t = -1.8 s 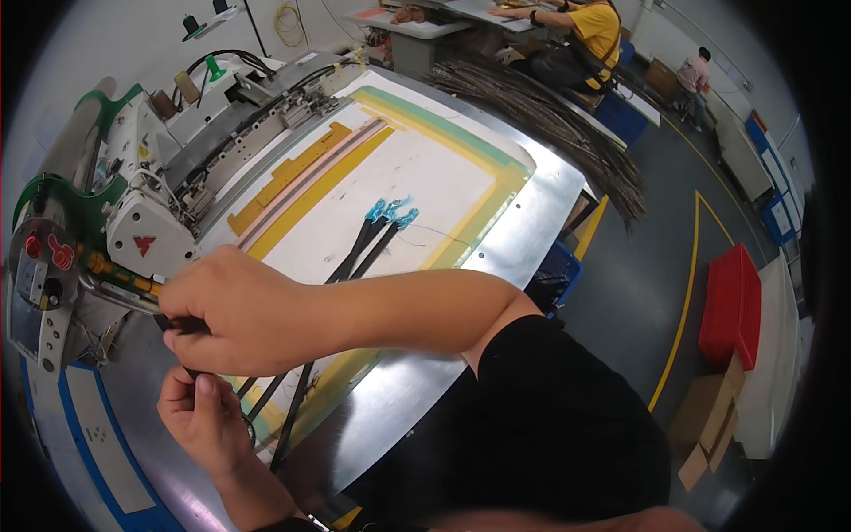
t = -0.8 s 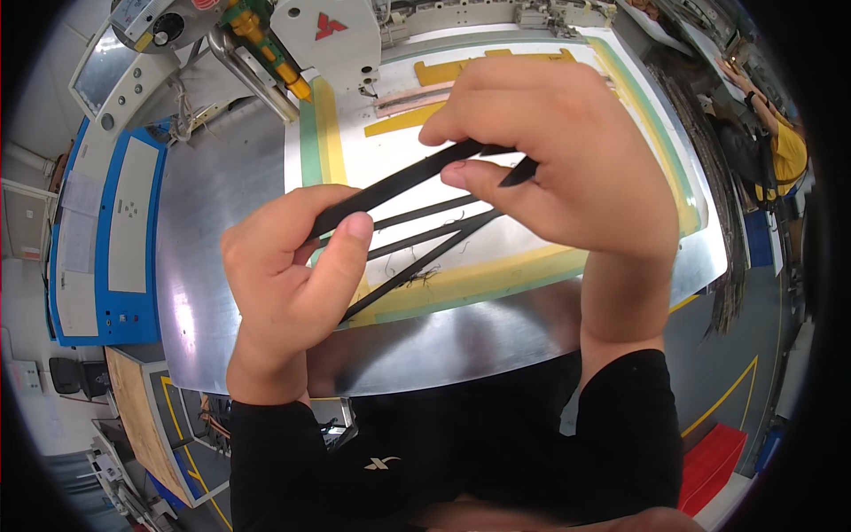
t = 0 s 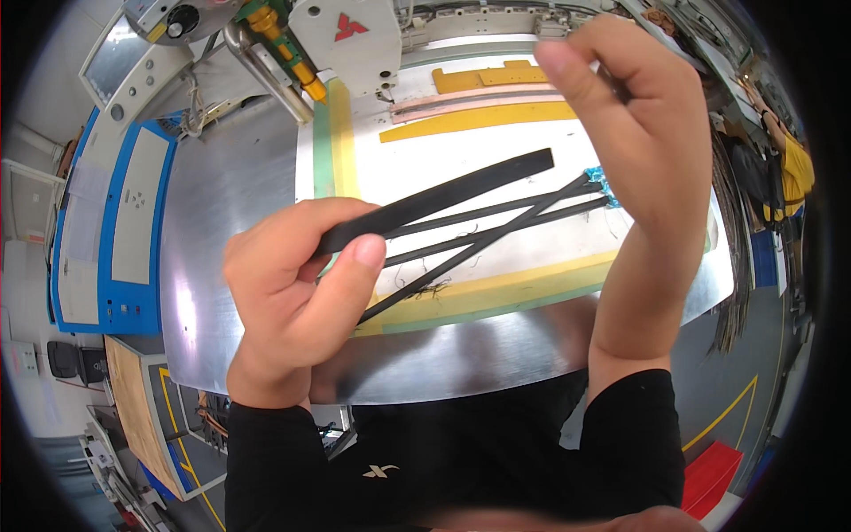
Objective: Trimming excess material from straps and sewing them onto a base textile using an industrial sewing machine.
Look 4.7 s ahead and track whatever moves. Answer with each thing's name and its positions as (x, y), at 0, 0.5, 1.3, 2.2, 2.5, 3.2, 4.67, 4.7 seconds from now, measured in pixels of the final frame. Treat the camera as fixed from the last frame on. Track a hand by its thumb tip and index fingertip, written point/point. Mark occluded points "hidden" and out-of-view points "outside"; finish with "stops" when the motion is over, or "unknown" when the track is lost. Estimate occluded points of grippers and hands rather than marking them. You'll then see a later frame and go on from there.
black strap with blue-wrapped clasp: (439, 197) (429, 180) (421, 162) (429, 192) (396, 240) (406, 211) (436, 231) (434, 229)
black thread snips: (618, 90) (652, 119) (625, 136) (584, 177) (514, 219) (538, 209) (530, 204) (542, 187)
left hand: (368, 241)/(364, 215) (374, 228)/(369, 209) (356, 232)/(346, 194) (394, 242)/(375, 212) (402, 263)/(393, 207) (384, 242)/(369, 216) (396, 267)/(382, 233) (396, 266)/(380, 233)
right hand: (557, 51)/(580, 85) (564, 93)/(571, 71) (551, 130)/(532, 83) (489, 121)/(522, 130) (457, 216)/(463, 212) (453, 190)/(464, 172) (438, 160)/(474, 156) (443, 134)/(489, 133)

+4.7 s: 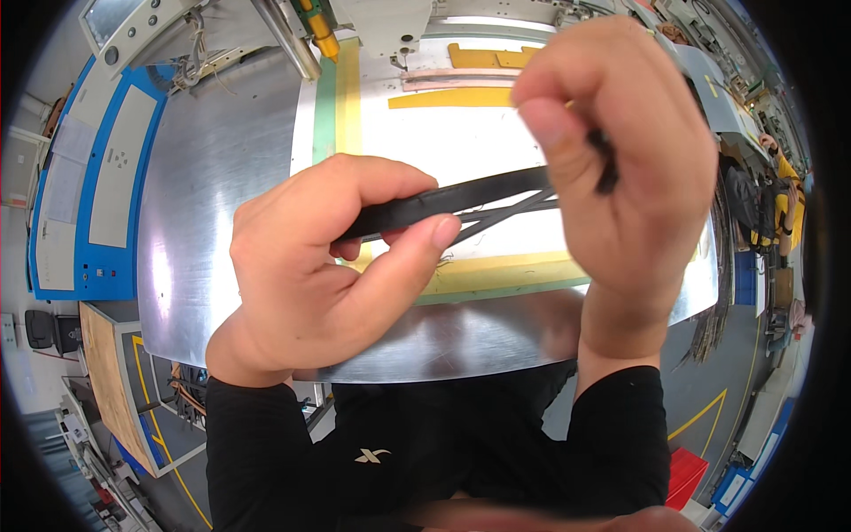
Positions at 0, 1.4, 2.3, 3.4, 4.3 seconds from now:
black strap with blue-wrapped clasp: (472, 192) (452, 158) (465, 175) (464, 174) (474, 196)
black thread snips: (605, 162) (603, 160) (610, 162) (647, 122) (612, 141)
left hand: (425, 228)/(413, 189) (412, 199)/(397, 152) (425, 220)/(409, 167) (419, 221)/(397, 168) (431, 241)/(414, 194)
right hand: (513, 90)/(557, 100) (532, 155)/(518, 125) (525, 137)/(534, 122) (552, 95)/(580, 121) (548, 107)/(568, 111)

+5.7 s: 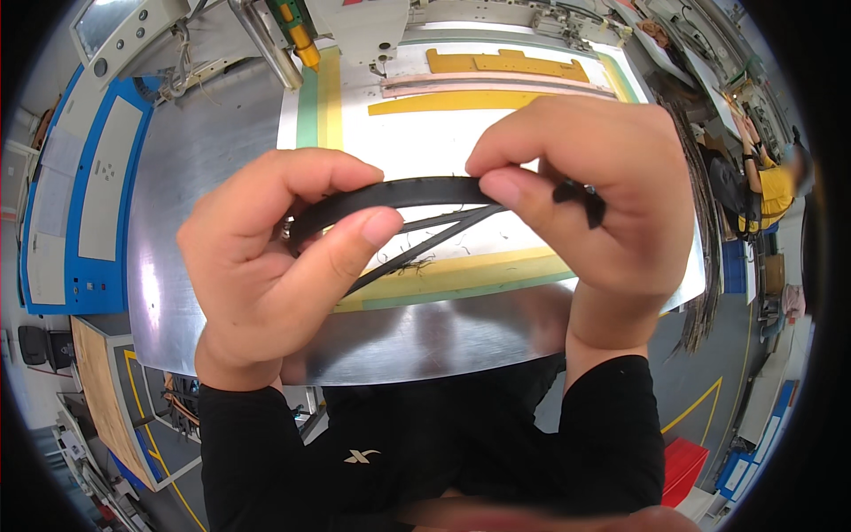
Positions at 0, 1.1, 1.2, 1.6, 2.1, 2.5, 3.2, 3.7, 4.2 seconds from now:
black strap with blue-wrapped clasp: (425, 190) (438, 194) (453, 195) (417, 210) (430, 204) (435, 207) (418, 237) (476, 209) (468, 162)
black thread snips: (582, 199) (584, 174) (629, 159) (530, 229) (554, 222) (549, 197) (499, 258) (595, 178) (610, 167)
left hand: (383, 221)/(351, 181) (386, 231)/(369, 192) (393, 232)/(378, 188) (407, 243)/(388, 198) (405, 239)/(378, 138) (403, 245)/(363, 102) (433, 258)/(442, 127) (426, 248)/(403, 106) (400, 223)/(376, 125)
right hand: (502, 188)/(503, 165) (487, 130)/(535, 124) (545, 119)/(589, 128) (461, 205)/(475, 178) (487, 185)/(464, 158) (445, 157)/(493, 150) (474, 233)/(463, 217) (521, 125)/(545, 133) (519, 186)/(522, 138)

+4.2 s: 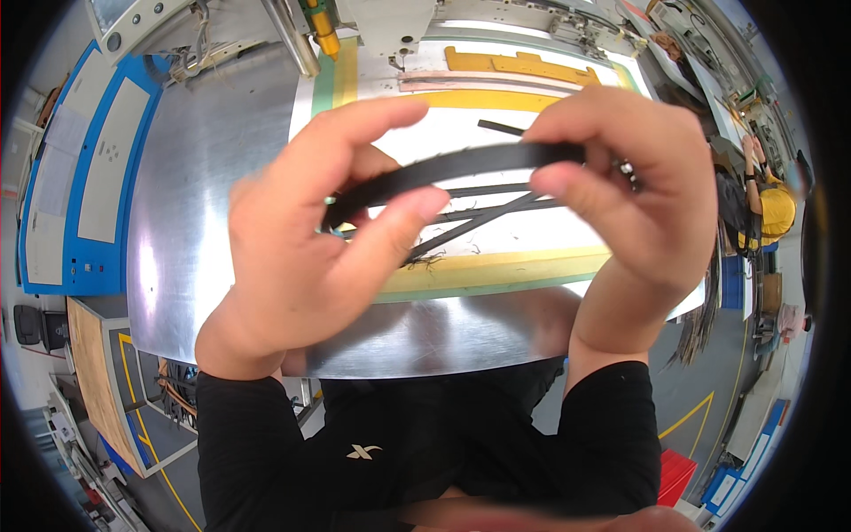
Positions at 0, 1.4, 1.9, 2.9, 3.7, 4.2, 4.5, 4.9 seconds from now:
black strap with blue-wrapped clasp: (492, 158) (507, 181) (466, 212) (489, 212) (480, 212) (445, 216) (441, 217) (436, 224)
black thread snips: (625, 172) (641, 152) (566, 233) (599, 184) (588, 185) (524, 235) (551, 235) (517, 240)
left hand: (421, 215)/(404, 117) (429, 218)/(406, 178) (437, 238)/(422, 199) (432, 243)/(418, 200) (428, 240)/(396, 93) (431, 246)/(423, 109) (434, 237)/(415, 99) (438, 244)/(426, 106)
right hand: (539, 184)/(545, 139) (567, 127)/(596, 134) (518, 204)/(526, 192) (509, 143)/(549, 145) (494, 165)/(534, 158) (471, 194)/(498, 182) (465, 203)/(513, 178) (462, 213)/(486, 197)

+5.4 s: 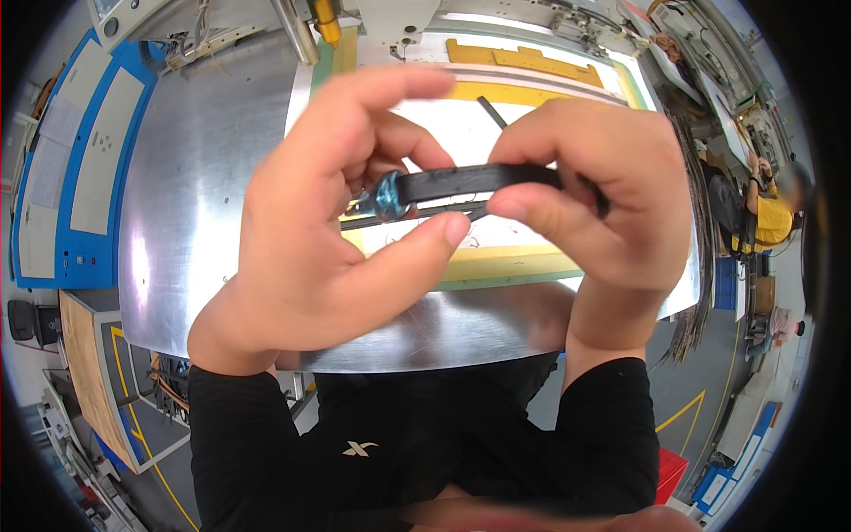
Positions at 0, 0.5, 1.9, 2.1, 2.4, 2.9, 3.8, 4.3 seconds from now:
black strap with blue-wrapped clasp: (479, 178) (478, 185) (449, 104) (427, 112) (425, 138) (429, 171) (460, 170) (485, 91)
bunch of three black straps with blue-wrapped clasps: (445, 210) (445, 210) (445, 210) (445, 210) (445, 210) (445, 210) (478, 206) (470, 91)
black thread snips: (596, 197) (602, 204) (627, 188) (587, 133) (628, 156) (594, 175) hidden hidden
left hand: (439, 212)/(409, 59) (426, 174)/(418, 205) (321, 113)/(349, 125) (250, 142)/(305, 121) (243, 168)/(258, 169) (236, 191)/(248, 185) (376, 262)/(370, 189) (291, 132)/(306, 71)
right hand: (483, 237)/(513, 171) (501, 207)/(506, 158) (553, 191)/(550, 137) (522, 132)/(521, 100) (594, 158)/(592, 144) (552, 202)/(569, 163) (559, 209)/(562, 180) (568, 159)/(575, 152)

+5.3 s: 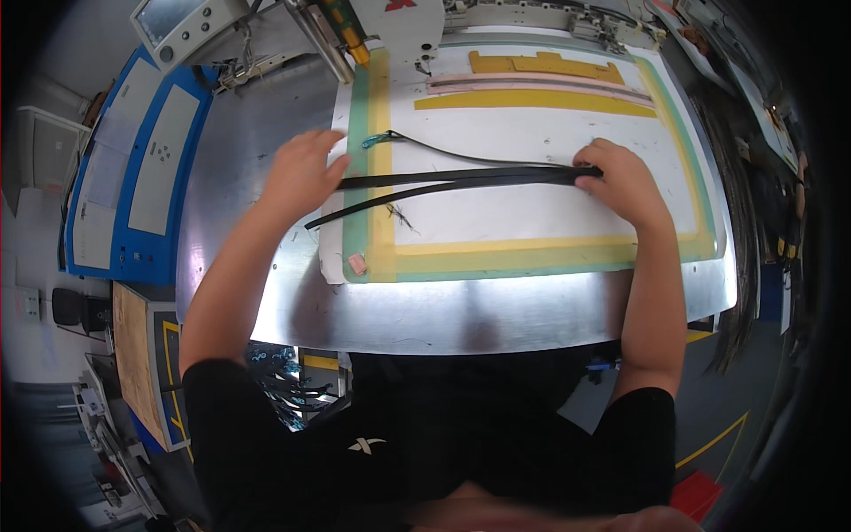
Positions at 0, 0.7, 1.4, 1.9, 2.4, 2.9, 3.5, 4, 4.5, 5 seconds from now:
black strap with blue-wrapped clasp: (479, 161) (536, 139) (547, 131) (524, 76) (524, 75) (525, 78) (528, 76) (522, 75) (523, 73) (530, 78)
black thread snips: hidden (537, 193) hidden hidden (469, 93) (464, 98) (470, 100) (476, 98) (469, 101) hidden
left hand: (339, 164)/(335, 140) (424, 160)/(429, 156) (444, 118)/(429, 85) (415, 105)/(422, 84) (407, 101)/(424, 90) (405, 102)/(426, 90) (400, 105)/(421, 90) stops
right hand: (583, 177)/(584, 165) (507, 181)/(507, 149) (482, 168)/(479, 159) (462, 95)/(454, 90) (467, 89)/(453, 88) (467, 92)/(448, 92) (471, 97)/(456, 94) (474, 94)/(453, 94) (469, 92)/(450, 93) (482, 106)/(478, 99)

